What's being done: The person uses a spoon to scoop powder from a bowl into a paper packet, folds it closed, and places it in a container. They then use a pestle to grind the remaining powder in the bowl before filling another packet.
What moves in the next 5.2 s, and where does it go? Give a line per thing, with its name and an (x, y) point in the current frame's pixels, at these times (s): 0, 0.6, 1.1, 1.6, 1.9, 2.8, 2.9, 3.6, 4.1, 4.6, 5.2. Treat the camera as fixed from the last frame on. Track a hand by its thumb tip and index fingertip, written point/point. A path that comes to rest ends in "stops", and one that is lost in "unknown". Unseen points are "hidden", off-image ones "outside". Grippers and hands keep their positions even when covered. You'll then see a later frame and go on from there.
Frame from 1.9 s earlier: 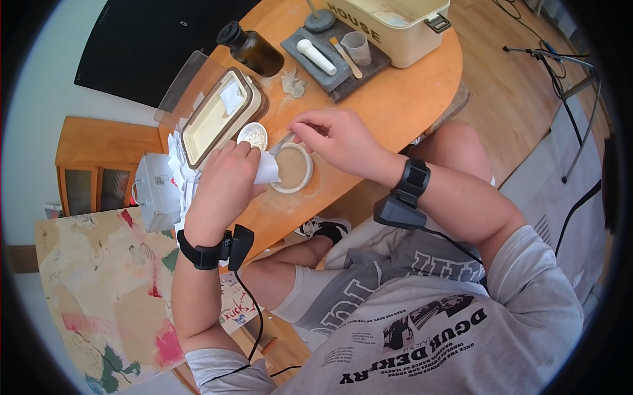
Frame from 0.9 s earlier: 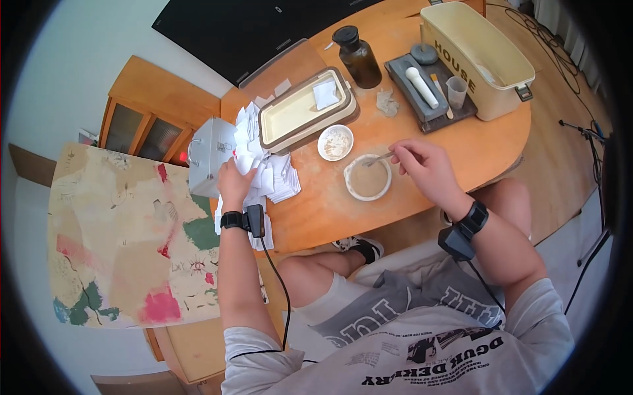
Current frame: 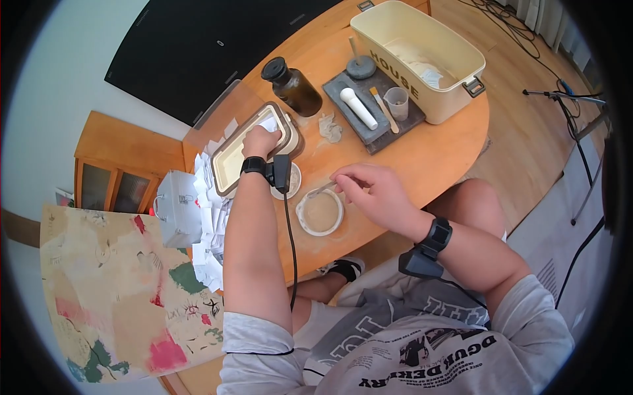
white paper packet: (268, 124) (242, 126) (232, 179) (278, 212) (288, 219) (293, 220) stops
left hand: (279, 134)/(266, 135) (252, 140)/(233, 126) (241, 182)/(236, 169) (283, 225)/(267, 202) (285, 234)/(277, 206) (286, 233)/(285, 207) (286, 233)/(285, 207) (283, 235)/(284, 208) stops

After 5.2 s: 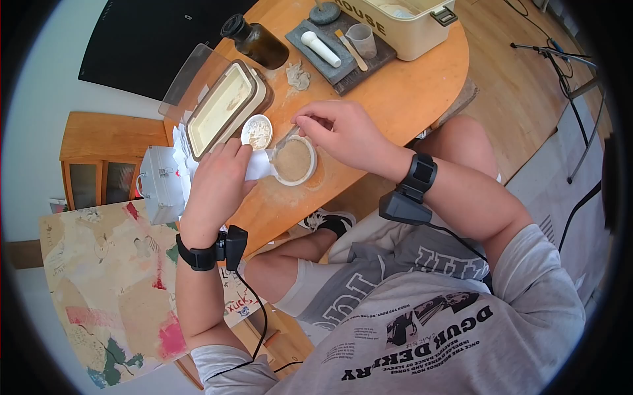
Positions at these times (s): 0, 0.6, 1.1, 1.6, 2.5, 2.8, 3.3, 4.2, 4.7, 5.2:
white paper packet: (258, 165) (259, 163) (261, 161) (262, 160) (263, 157) (266, 155) (267, 153) (241, 164) (219, 168) (224, 168)
small metal spoon: (287, 136) (287, 136) (288, 135) (289, 135) (290, 135) (291, 133) (293, 132) (288, 135) (287, 137) (250, 132)
left hand: (249, 185)/(248, 156) (247, 182)/(247, 154) (248, 181)/(248, 154) (248, 179)/(250, 153) (247, 176)/(251, 149) (250, 173)/(254, 148) (250, 166)/(255, 146) (237, 186)/(229, 151) (235, 181)/(210, 164) (238, 179)/(209, 164)
right hand: (300, 121)/(298, 123) (300, 121)/(299, 123) (300, 122)/(298, 124) (299, 122)/(298, 124) (301, 122)/(299, 124) (301, 121)/(298, 123) (303, 120)/(302, 122) (307, 118)/(303, 119) (315, 108)/(310, 111) (261, 113)/(264, 115)

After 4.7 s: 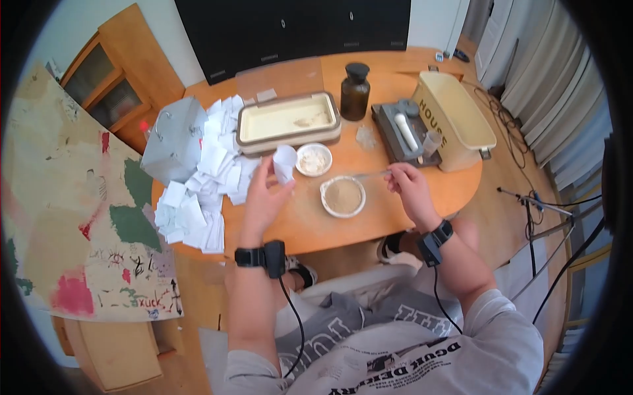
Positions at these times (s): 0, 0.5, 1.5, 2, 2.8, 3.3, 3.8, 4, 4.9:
white paper packet: (284, 164) (293, 166) (296, 166) (275, 160) (286, 163) (290, 168) stops
small metal spoon: (372, 175) (325, 154) stops
white ceramic pestle: (407, 131) (407, 131) (404, 110) (379, 147) (356, 160) (336, 171) (339, 174) (337, 183) (349, 195)
left hand: (293, 183)/(275, 155) (299, 183)/(280, 154) (301, 183)/(284, 156) (269, 163)/(282, 150) (269, 158)/(294, 154) (275, 162)/(298, 158) (274, 165)/(297, 163) unknown
right hand: (394, 168)/(386, 168) (337, 146)/(334, 149) (400, 106)/(404, 107) (383, 133)/(379, 137) (355, 152)/(358, 157) (334, 170)/(338, 165) (335, 179)/(336, 172) (337, 185)/(335, 181) (352, 193)/(348, 191)

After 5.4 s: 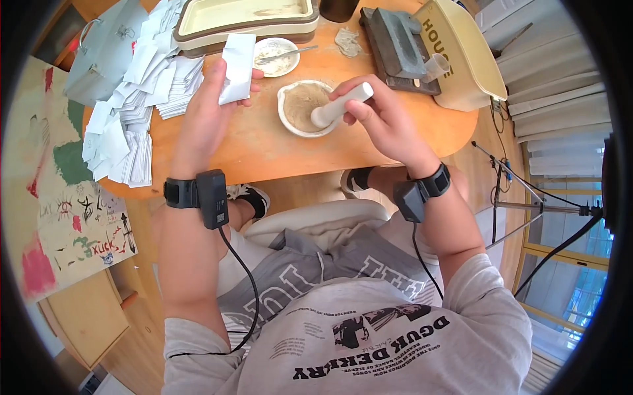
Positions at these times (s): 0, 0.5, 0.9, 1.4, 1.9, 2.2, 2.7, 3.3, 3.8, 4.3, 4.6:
white paper packet: (237, 68) (240, 70) (244, 69) (245, 67) (243, 64) (242, 67) (245, 65) (255, 75) (255, 73) (258, 80) (258, 80)
white ceramic pestle: (341, 105) (348, 93) (350, 74) (336, 74) (330, 85) (340, 84) (326, 73) (313, 87) (330, 98) (347, 88) (342, 80)
left hand: (214, 61)/(251, 60) (222, 62)/(248, 55) (236, 68)/(247, 52) (252, 84)/(245, 52) (244, 74)/(246, 53) (237, 70)/(246, 54) (251, 86)/(244, 55) (243, 106)/(244, 60) (263, 87)/(244, 58) (271, 98)/(241, 56) (272, 102)/(243, 57)
right hand: (343, 104)/(338, 97) (354, 87)/(351, 86) (354, 68)/(350, 70) (336, 70)/(335, 68) (328, 89)/(326, 81) (337, 85)/(336, 80) (329, 72)/(330, 70) (309, 90)/(311, 84) (327, 100)/(328, 91) (348, 87)/(346, 85) (344, 73)/(343, 73)

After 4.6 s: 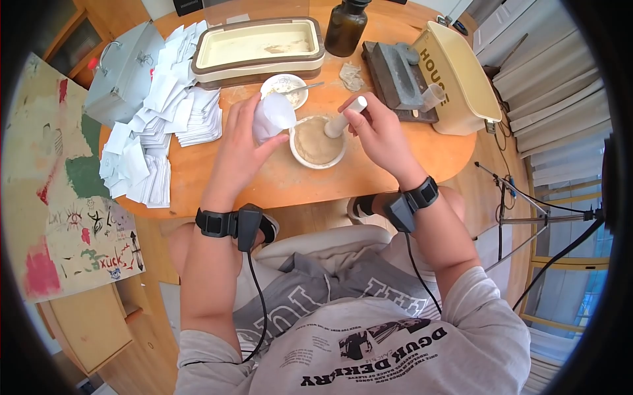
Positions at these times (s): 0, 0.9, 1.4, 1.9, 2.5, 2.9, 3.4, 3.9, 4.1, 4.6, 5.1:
white ceramic pestle: (345, 117) (311, 115) (308, 137) (329, 150) (352, 136) (348, 121) (322, 112) (312, 132) (321, 143) (339, 146) (349, 126)
right hand: (347, 111)/(347, 110) (310, 114)/(314, 110) (305, 142)/(308, 132) (329, 156)/(329, 143) (352, 138)/(350, 130) (353, 116)/(349, 115) (322, 109)/(325, 107) (313, 137)/(310, 127) (319, 149)/(319, 135) (342, 150)/(339, 137) (351, 124)/(348, 120)

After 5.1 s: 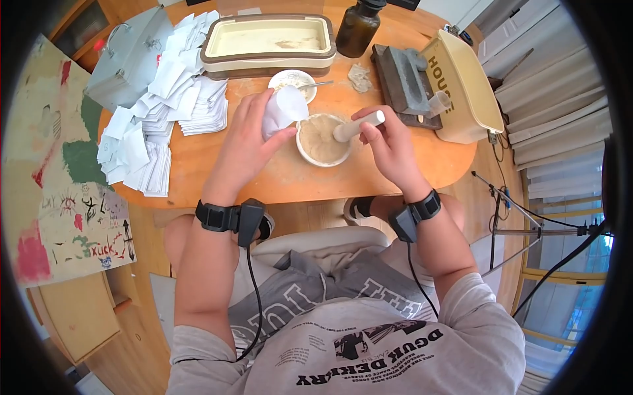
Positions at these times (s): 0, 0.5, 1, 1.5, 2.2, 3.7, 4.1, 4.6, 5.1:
white ceramic pestle: (359, 125) (340, 111) (321, 116) (322, 116) (324, 117) (365, 134) (357, 119) (330, 112) (343, 121)
right hand: (361, 124)/(358, 120) (340, 109)/(342, 107) (318, 118)/(320, 112) (319, 119)/(321, 110) (320, 121)/(321, 112) (364, 137)/(361, 128) (362, 116)/(360, 113) (334, 109)/(330, 104) (346, 120)/(346, 114)

